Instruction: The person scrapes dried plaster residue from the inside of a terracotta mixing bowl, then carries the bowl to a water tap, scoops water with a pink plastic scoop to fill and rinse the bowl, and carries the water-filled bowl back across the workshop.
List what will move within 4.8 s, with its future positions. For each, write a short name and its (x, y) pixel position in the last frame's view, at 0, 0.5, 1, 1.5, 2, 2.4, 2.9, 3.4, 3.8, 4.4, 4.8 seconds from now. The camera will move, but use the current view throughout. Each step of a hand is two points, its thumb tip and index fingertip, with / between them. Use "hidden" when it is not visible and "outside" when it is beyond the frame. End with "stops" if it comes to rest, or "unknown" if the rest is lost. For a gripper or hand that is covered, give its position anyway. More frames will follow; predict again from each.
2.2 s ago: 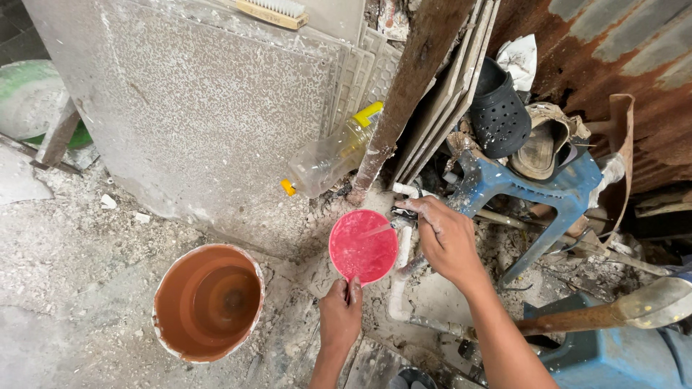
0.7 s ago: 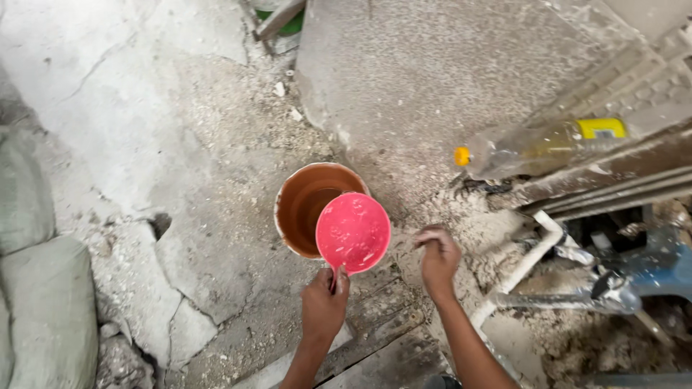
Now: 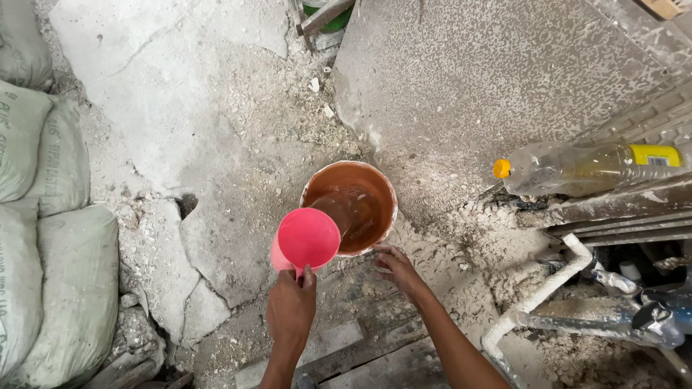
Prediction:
pink plastic scoop: (306, 240) (287, 216) (310, 192) (489, 257) (521, 277) (533, 278) (535, 279) (523, 270) (542, 285) (542, 282) (425, 227)
black water tap handle: (649, 316) (649, 316) (649, 316) (643, 302) (638, 289) (639, 290) (652, 306) (658, 308) (658, 303) (652, 306) (654, 315)
left hand: (310, 269)/(296, 283) (303, 249)/(290, 256) (322, 236)/(315, 231) (462, 300)/(455, 296) (498, 315)/(486, 314) (510, 314)/(499, 311) (509, 312)/(496, 309) (500, 304)/(489, 304) (516, 319)/(504, 314) (515, 315)/(503, 314) (416, 265)/(406, 266)
right hand: (381, 253)/(373, 247) (402, 260)/(397, 256) (535, 318)/(518, 293) (624, 323)/(631, 296) (621, 278)/(632, 272) (655, 297)/(637, 273) (659, 313)/(633, 315) (626, 290)/(635, 282) (640, 288)/(635, 276) (654, 308)/(633, 309) (665, 316)/(636, 313)

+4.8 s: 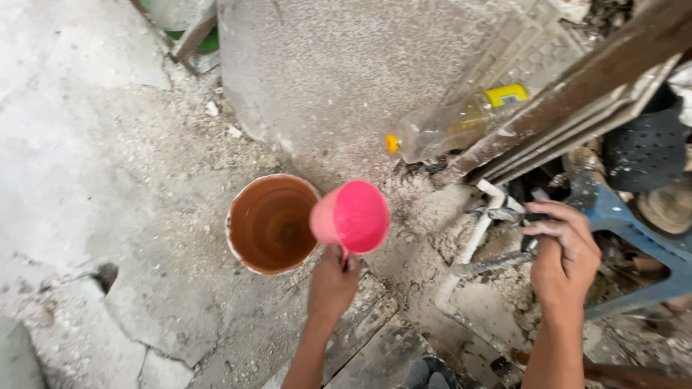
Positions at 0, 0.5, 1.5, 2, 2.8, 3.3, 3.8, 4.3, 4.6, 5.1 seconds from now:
pink plastic scoop: (350, 217) (254, 226) outside outside outside outside outside hidden hidden hidden
terracotta mixing bowl: (275, 224) (275, 224) (275, 224) (275, 224) (265, 329) hidden hidden hidden hidden hidden
left hand: (352, 256)/(344, 260) (273, 270)/(267, 256) outside (248, 166)/(226, 141) (256, 340)/(250, 347) outside unknown
right hand: (548, 228)/(527, 233) (403, 250)/(395, 256) (454, 289)/(455, 286) (370, 247)/(363, 245) (370, 282)/(386, 287) (238, 355)/(258, 348) unknown

